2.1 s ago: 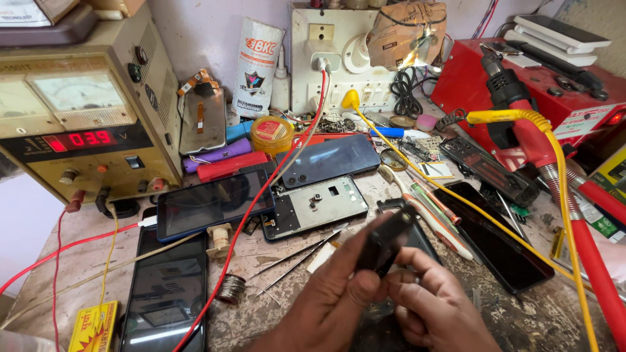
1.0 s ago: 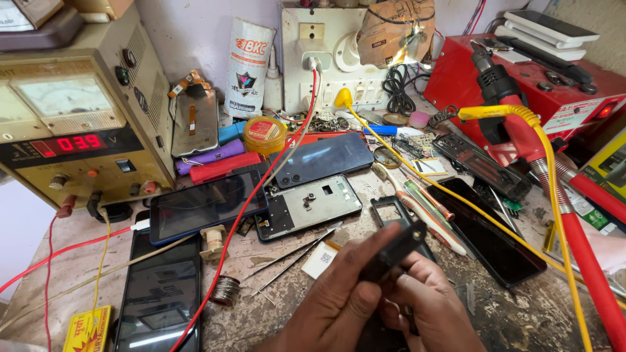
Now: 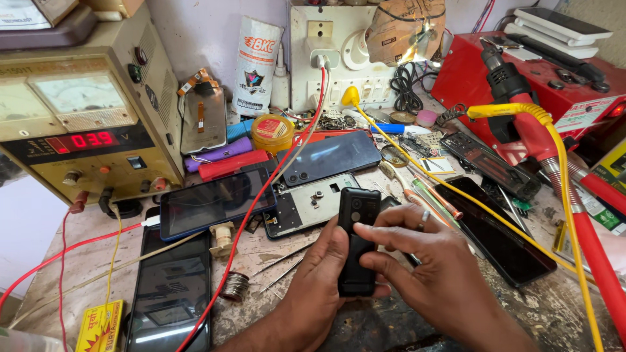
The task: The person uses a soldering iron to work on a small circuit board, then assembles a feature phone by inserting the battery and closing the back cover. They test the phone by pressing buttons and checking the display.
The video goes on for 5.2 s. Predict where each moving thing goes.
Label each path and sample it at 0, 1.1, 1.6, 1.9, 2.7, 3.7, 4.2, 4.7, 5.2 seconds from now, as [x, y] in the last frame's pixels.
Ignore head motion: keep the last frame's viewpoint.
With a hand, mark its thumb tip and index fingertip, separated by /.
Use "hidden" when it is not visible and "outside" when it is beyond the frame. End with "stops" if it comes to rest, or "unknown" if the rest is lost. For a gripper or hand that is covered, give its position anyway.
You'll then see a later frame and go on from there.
black feature phone: [358, 242] [357, 227] stops
left hand: [337, 230]/[367, 220] [381, 258]/[343, 177] [369, 260]/[356, 182] [370, 257]/[354, 182] [365, 257]/[351, 184] [364, 258]/[351, 183] [363, 259]/[353, 185] stops
right hand: [364, 262]/[356, 230] [364, 293]/[388, 197] [365, 289]/[386, 200] [364, 288]/[382, 197] [362, 286]/[379, 196] stops

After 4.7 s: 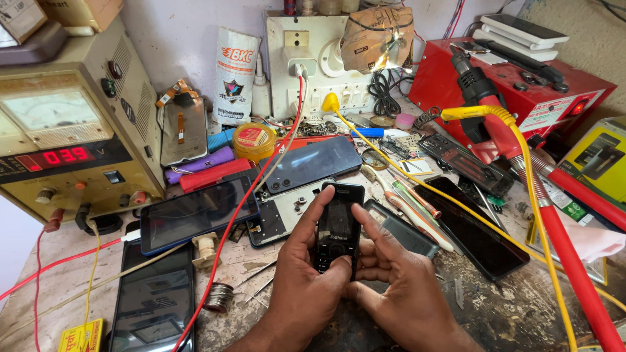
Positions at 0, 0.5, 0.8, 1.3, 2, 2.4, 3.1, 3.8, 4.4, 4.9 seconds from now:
black feature phone: [338, 232] [339, 232] [338, 233] [339, 232] [341, 232] [341, 232] [336, 239] [346, 244] [342, 242] [342, 236]
black phone battery: hidden hidden hidden hidden hidden hidden hidden [350, 271] [404, 224] [401, 229]
left hand: [345, 263]/[333, 190] [344, 264]/[334, 192] [345, 264]/[335, 191] [348, 264]/[339, 193] [346, 266]/[342, 196] [348, 267]/[341, 197] [332, 235]/[355, 200] [330, 239]/[363, 221] [316, 229]/[354, 215] [349, 242]/[307, 188]
right hand: [342, 289]/[358, 201] [341, 290]/[357, 201] [341, 290]/[357, 202] [336, 282]/[376, 188] [346, 286]/[375, 192] [344, 286]/[374, 192] [337, 299]/[356, 234] [336, 305]/[374, 250] [397, 225]/[397, 204] [364, 285]/[373, 250]

